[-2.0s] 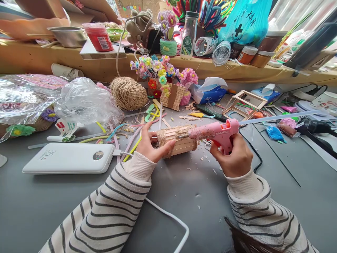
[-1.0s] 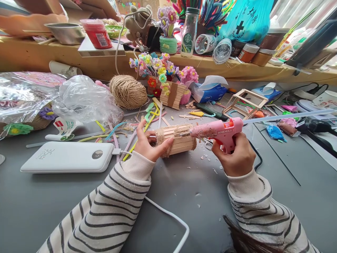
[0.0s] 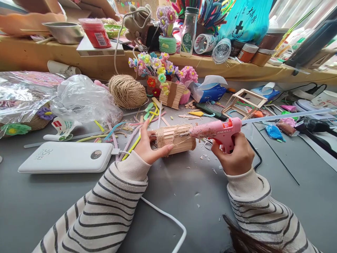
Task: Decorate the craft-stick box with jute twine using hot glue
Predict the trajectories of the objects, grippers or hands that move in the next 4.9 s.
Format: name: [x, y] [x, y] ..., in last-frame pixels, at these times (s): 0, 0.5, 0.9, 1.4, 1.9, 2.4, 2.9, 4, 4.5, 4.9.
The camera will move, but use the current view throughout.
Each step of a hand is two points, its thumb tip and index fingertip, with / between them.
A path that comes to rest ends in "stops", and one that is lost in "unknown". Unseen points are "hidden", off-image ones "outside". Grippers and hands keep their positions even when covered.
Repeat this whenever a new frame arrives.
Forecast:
pink hot glue gun: [222, 130] [224, 129] [224, 129] [226, 129] [228, 128] [231, 128] [230, 128] [233, 127] [234, 127] [236, 127]
right hand: [217, 139]/[224, 137] [218, 139]/[226, 137] [219, 139]/[226, 135] [220, 139]/[227, 134] [222, 138]/[229, 134] [224, 137]/[232, 133] [224, 138]/[231, 128] [227, 138]/[236, 128] [229, 137]/[237, 129] [232, 137]/[238, 136]

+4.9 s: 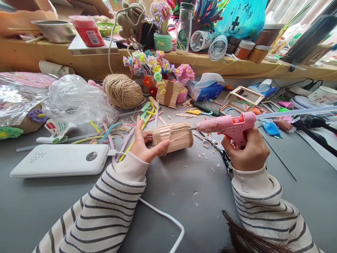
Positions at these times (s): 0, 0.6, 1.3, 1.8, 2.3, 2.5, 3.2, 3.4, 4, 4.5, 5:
right hand: [229, 135]/[235, 133] [230, 136]/[237, 130] [235, 137]/[238, 122] [234, 137]/[237, 122] [236, 137]/[239, 121] [236, 137]/[237, 122] [234, 138]/[236, 124] [234, 138]/[236, 123] [235, 137]/[237, 126] [235, 137]/[238, 119] [231, 137]/[237, 123]

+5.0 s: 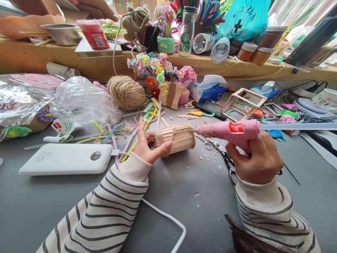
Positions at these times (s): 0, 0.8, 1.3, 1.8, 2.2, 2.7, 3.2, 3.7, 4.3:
pink hot glue gun: [235, 131] [242, 120] [234, 122] [229, 130] [235, 130] stops
left hand: [171, 143]/[146, 122] [169, 142]/[145, 122] [167, 141]/[144, 122] [164, 145]/[141, 118] [162, 145]/[142, 117] [163, 143]/[144, 118] [170, 149]/[148, 121] [166, 150]/[162, 148] [178, 151]/[180, 148]
right hand: [233, 139]/[239, 125] [232, 128]/[242, 135] [230, 129]/[234, 130] [222, 131]/[232, 128] [198, 137]/[194, 137] [207, 133]/[200, 130] [192, 147]/[192, 146] stops

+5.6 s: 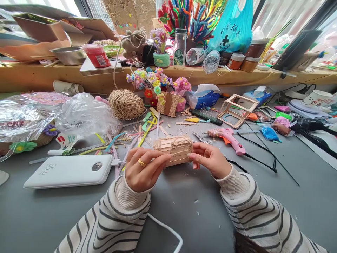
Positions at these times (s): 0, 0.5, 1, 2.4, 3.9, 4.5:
right hand: [187, 155]/[188, 151] [185, 156]/[185, 149] [186, 152]/[186, 151] [189, 150]/[187, 152] stops

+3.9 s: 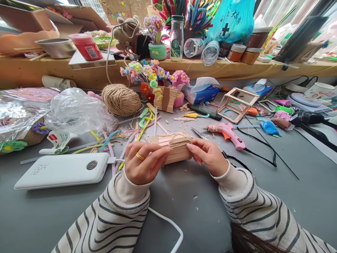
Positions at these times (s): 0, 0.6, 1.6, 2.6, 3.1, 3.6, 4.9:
right hand: [187, 145]/[186, 149] [187, 144]/[187, 150] [187, 144]/[186, 149] [181, 146]/[176, 142] [181, 146]/[176, 144] [177, 146]/[171, 139] [171, 149]/[168, 139]

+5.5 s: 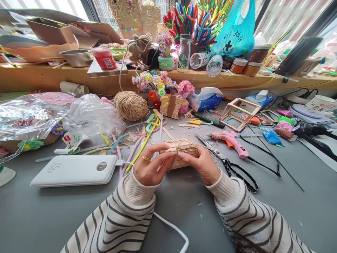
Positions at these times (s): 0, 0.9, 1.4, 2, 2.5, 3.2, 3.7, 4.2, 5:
left hand: [167, 156]/[173, 153] [168, 156]/[173, 154] [175, 163]/[182, 158] [176, 167]/[187, 159] [174, 164]/[186, 156] [177, 166]/[189, 158] [178, 165]/[189, 158] [178, 166]/[189, 159] [161, 153]/[165, 150]
right hand: [179, 154]/[176, 145] [184, 145]/[178, 147] [184, 145]/[178, 147] [190, 141]/[180, 145] [189, 144]/[182, 150] stops

